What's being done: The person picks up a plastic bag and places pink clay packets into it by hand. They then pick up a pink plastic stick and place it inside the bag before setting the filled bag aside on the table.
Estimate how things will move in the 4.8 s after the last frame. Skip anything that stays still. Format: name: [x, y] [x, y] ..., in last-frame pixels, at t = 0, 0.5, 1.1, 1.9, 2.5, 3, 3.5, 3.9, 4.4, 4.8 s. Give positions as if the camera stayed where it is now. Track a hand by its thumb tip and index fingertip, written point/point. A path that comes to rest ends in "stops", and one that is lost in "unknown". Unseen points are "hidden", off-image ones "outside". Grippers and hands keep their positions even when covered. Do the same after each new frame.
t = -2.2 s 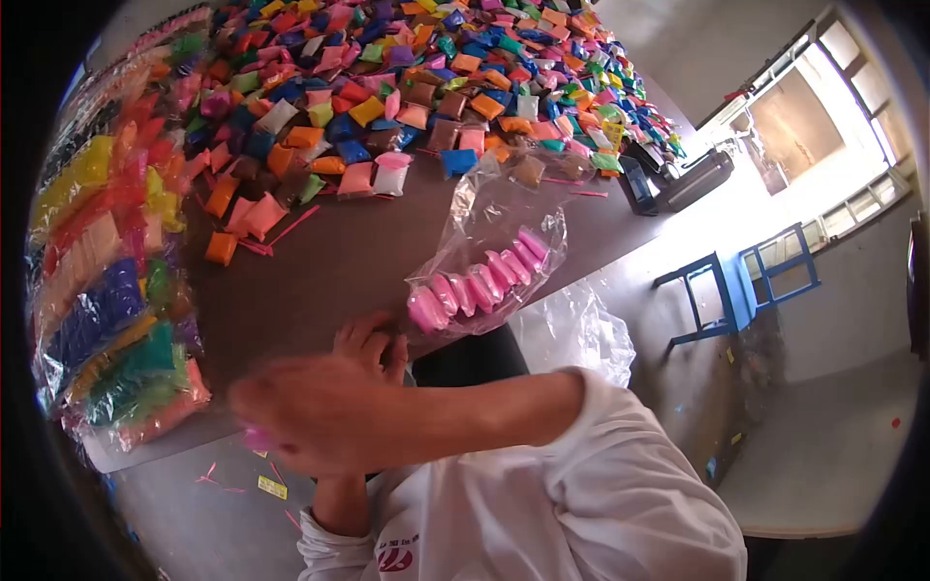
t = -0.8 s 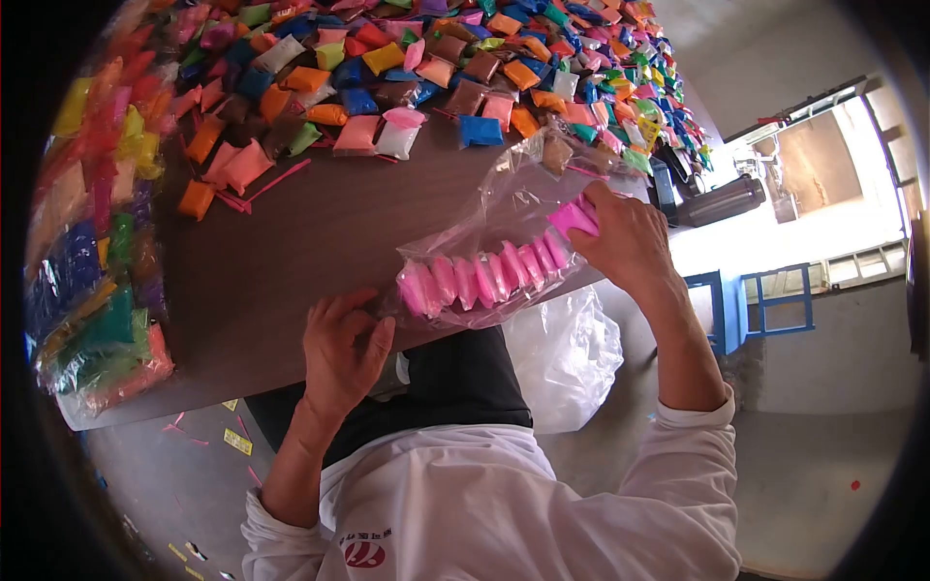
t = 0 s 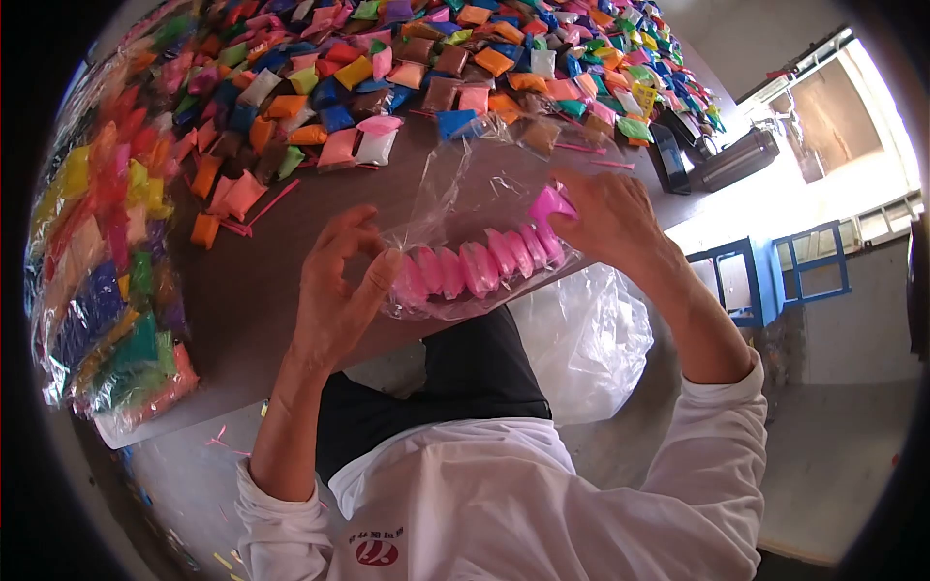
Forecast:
clear plastic bag of pink clay packets: [477, 237] [485, 234] [489, 241] [456, 243] [452, 255] [465, 262] [459, 256] [462, 266] [453, 263] [449, 264]
magenta clay packet: [551, 205] [555, 214] [552, 201] [537, 211] [541, 230] [553, 231] [547, 236] [562, 241] [549, 250] [549, 246]
left hand: [397, 256]/[381, 257] [401, 256]/[391, 256] [399, 261]/[389, 263] [370, 246]/[372, 250] [346, 256]/[361, 242] [341, 256]/[359, 240] [338, 254]/[360, 245] stops
right hand: [563, 216]/[557, 181] [566, 219]/[563, 198] [556, 206]/[556, 187] [549, 217]/[548, 203] [552, 234]/[557, 222] [574, 246]/[576, 224] [564, 231]/[565, 226] [571, 233]/[563, 229] [544, 240]/[540, 227] [547, 234]/[535, 228]

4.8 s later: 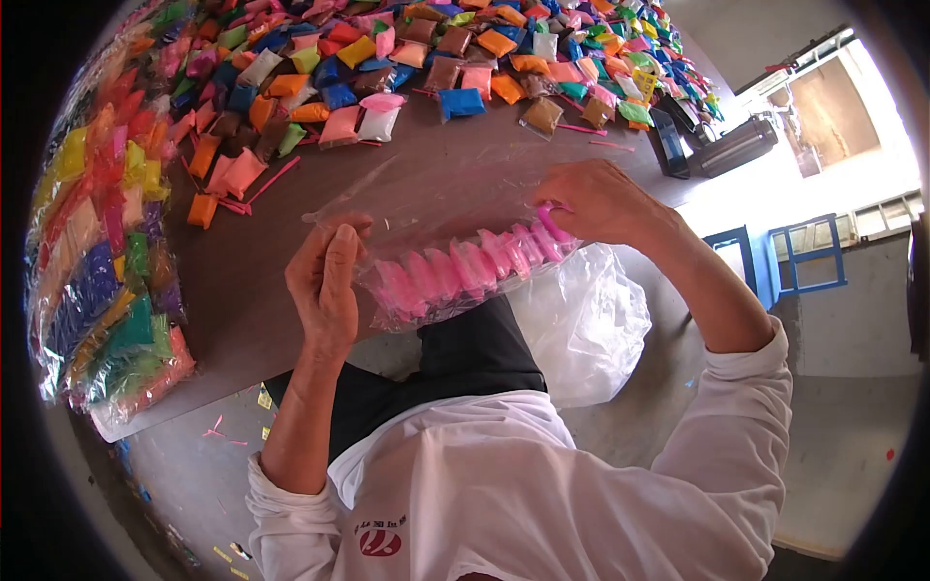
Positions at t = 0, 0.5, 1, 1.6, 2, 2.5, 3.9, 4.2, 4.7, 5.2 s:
clear plastic bag of pink clay packets: [453, 238] [451, 242] [406, 244] [399, 230] [406, 219] [406, 226] [418, 229] stops
left hand: [344, 226]/[366, 223] [335, 229]/[360, 224] [274, 208]/[295, 229] [368, 204]/[367, 224] [411, 230]/[388, 244] [398, 217]/[373, 238] [372, 242]/[352, 272] stops
right hand: [552, 209]/[539, 203] [546, 229]/[551, 201] [466, 239]/[480, 220] [446, 224]/[461, 220] [443, 248]/[445, 213] [440, 252]/[456, 240] [504, 193]/[503, 193] [495, 209]/[501, 207] [485, 223]/[508, 192] [513, 198]/[521, 179]

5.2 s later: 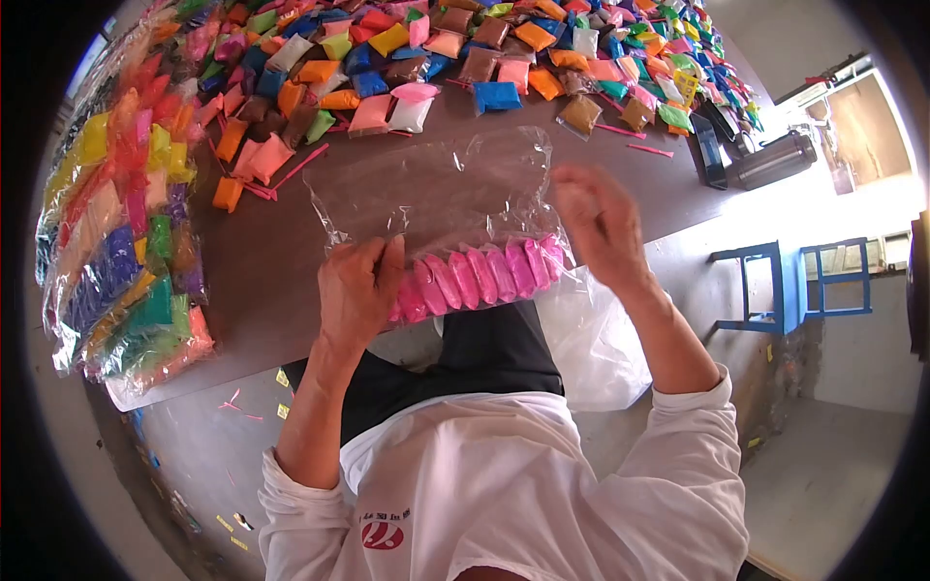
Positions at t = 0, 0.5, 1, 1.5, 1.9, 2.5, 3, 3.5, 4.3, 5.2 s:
clear plastic bag of pink clay packets: [442, 229] [431, 226] [432, 220] [403, 198] [395, 216] [422, 229] [420, 233] [417, 249] [410, 250] [402, 249]
pink plastic stick: [650, 150] [650, 150] [650, 150] [650, 150] [650, 150] [650, 150] [646, 153] [637, 167] [548, 155] [477, 176]
left hand: [399, 241]/[379, 270] [399, 239]/[379, 269] [399, 240]/[380, 266] [373, 228]/[358, 237] [367, 237]/[358, 253] [377, 253]/[364, 273] [383, 259]/[367, 281] [388, 277]/[371, 296] stops
right hand: [544, 203]/[554, 182] [473, 269]/[488, 236] [424, 280]/[447, 257] [396, 249]/[401, 234] [452, 114]/[452, 106] [639, 154]/[643, 155] [657, 161]/[657, 154] [656, 186]/[653, 178] [510, 158]/[515, 153] [456, 171]/[459, 165]

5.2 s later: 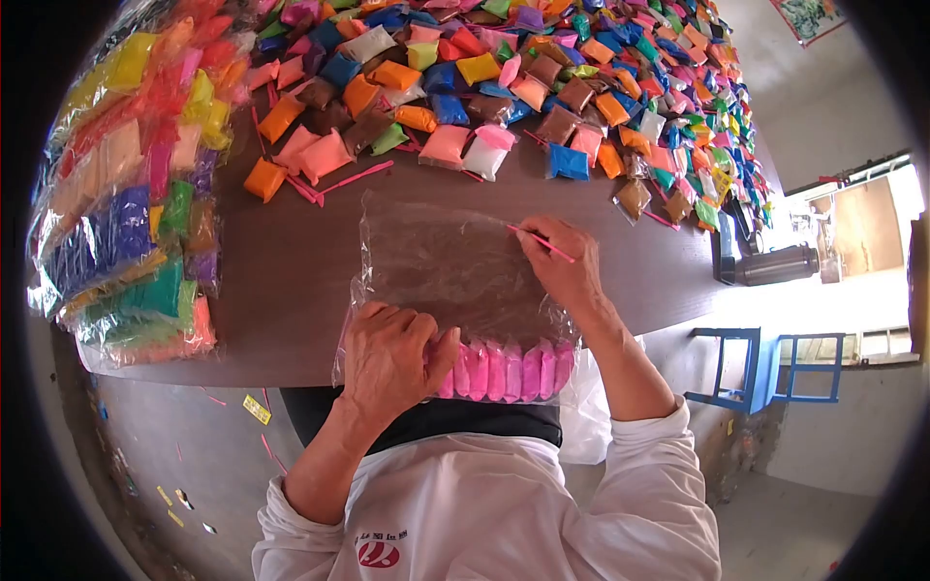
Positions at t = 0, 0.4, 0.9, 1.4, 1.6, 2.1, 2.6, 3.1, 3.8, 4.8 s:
pink plastic stick: [542, 243] [573, 222] [535, 240] [537, 233] [528, 244] [536, 244] [530, 242] [541, 237] [517, 216] [508, 222]
right hand: [526, 234]/[529, 229] [549, 222]/[550, 216] [527, 227]/[531, 224] [529, 224]/[531, 222] [524, 229]/[525, 226] [526, 230]/[529, 229] [522, 226]/[525, 224] [527, 220]/[529, 215] [504, 212]/[510, 216] [501, 214]/[509, 215]

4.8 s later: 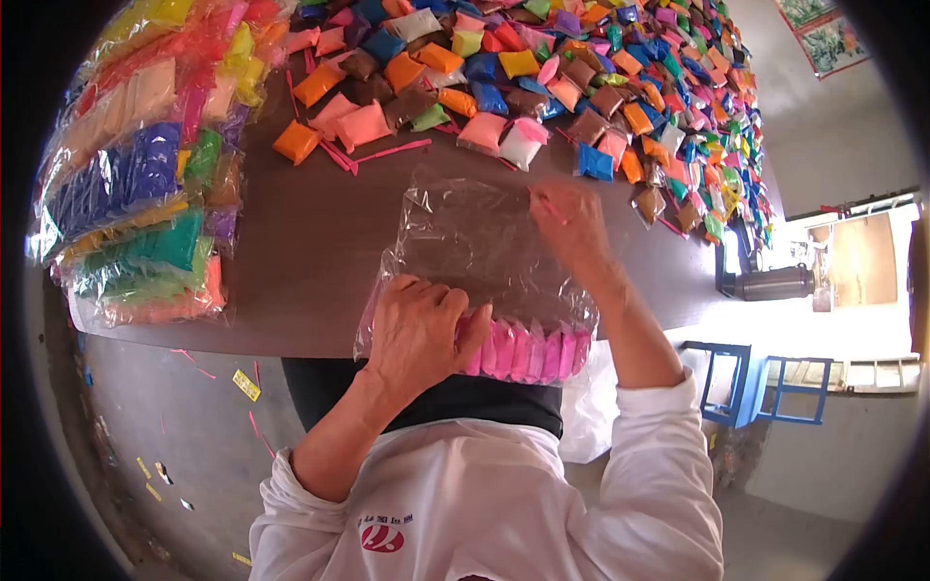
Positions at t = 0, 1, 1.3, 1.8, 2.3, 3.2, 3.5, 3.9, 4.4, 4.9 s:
clear plastic bag of pink clay packets: [480, 283] [476, 281] [474, 283] [477, 283] [472, 284] [475, 284] [476, 284] [479, 284] [487, 285] [505, 289]
pink plastic stick: [551, 208] [552, 205] [540, 219] [555, 202] [538, 225] [543, 228] [549, 215] [543, 219] [648, 220] [647, 220]
right hand: [535, 202]/[543, 204] [535, 200]/[540, 201] [524, 210]/[525, 206] [539, 196]/[539, 192] [524, 209]/[525, 203] [531, 214]/[530, 207] [532, 203]/[532, 197] [529, 205]/[530, 199] [635, 212]/[635, 205] [685, 224]/[695, 195]

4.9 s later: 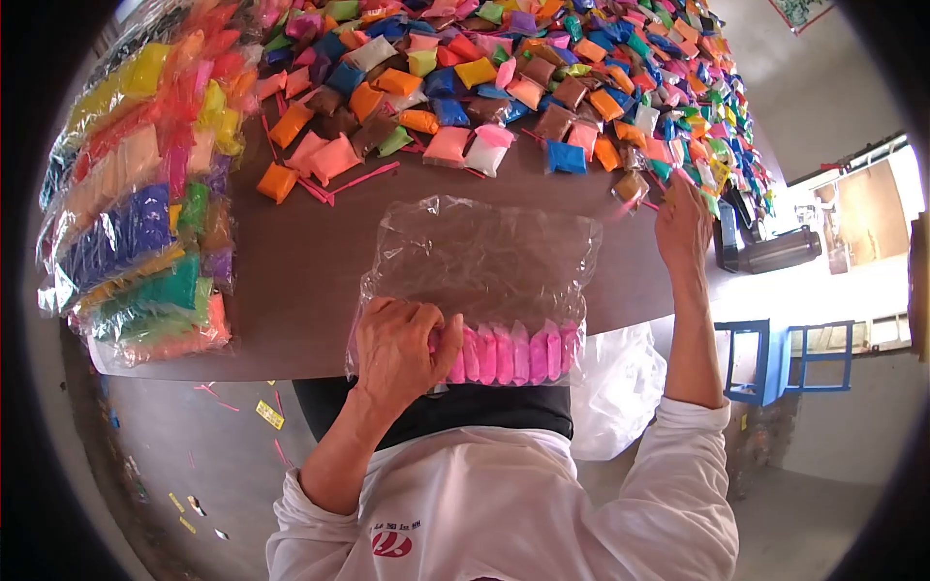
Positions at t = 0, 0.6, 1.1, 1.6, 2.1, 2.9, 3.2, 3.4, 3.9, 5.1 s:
clear plastic bag of pink clay packets: [477, 295] [483, 298] [474, 307] [472, 358] [481, 350] [469, 302] [477, 303] [476, 302] [461, 305] [472, 290]
pink plastic stick: [628, 206] [608, 201] [591, 196] stops
left hand: [451, 320]/[435, 333] [454, 318]/[439, 329] [451, 322]/[437, 334] [449, 324]/[433, 335] [449, 326]/[435, 334] [297, 252]/[345, 286] [361, 253]/[371, 294] [355, 264]/[359, 305] [333, 334]/[346, 360] [345, 345]/[348, 355]
right hand: [668, 203]/[673, 172] [558, 210]/[562, 196] [490, 228]/[495, 221] [501, 354]/[498, 344] [486, 383]/[489, 373] [478, 329]/[469, 322] [477, 330]/[468, 322] [477, 330]/[469, 321] [477, 320]/[469, 307] [587, 250]/[576, 258]

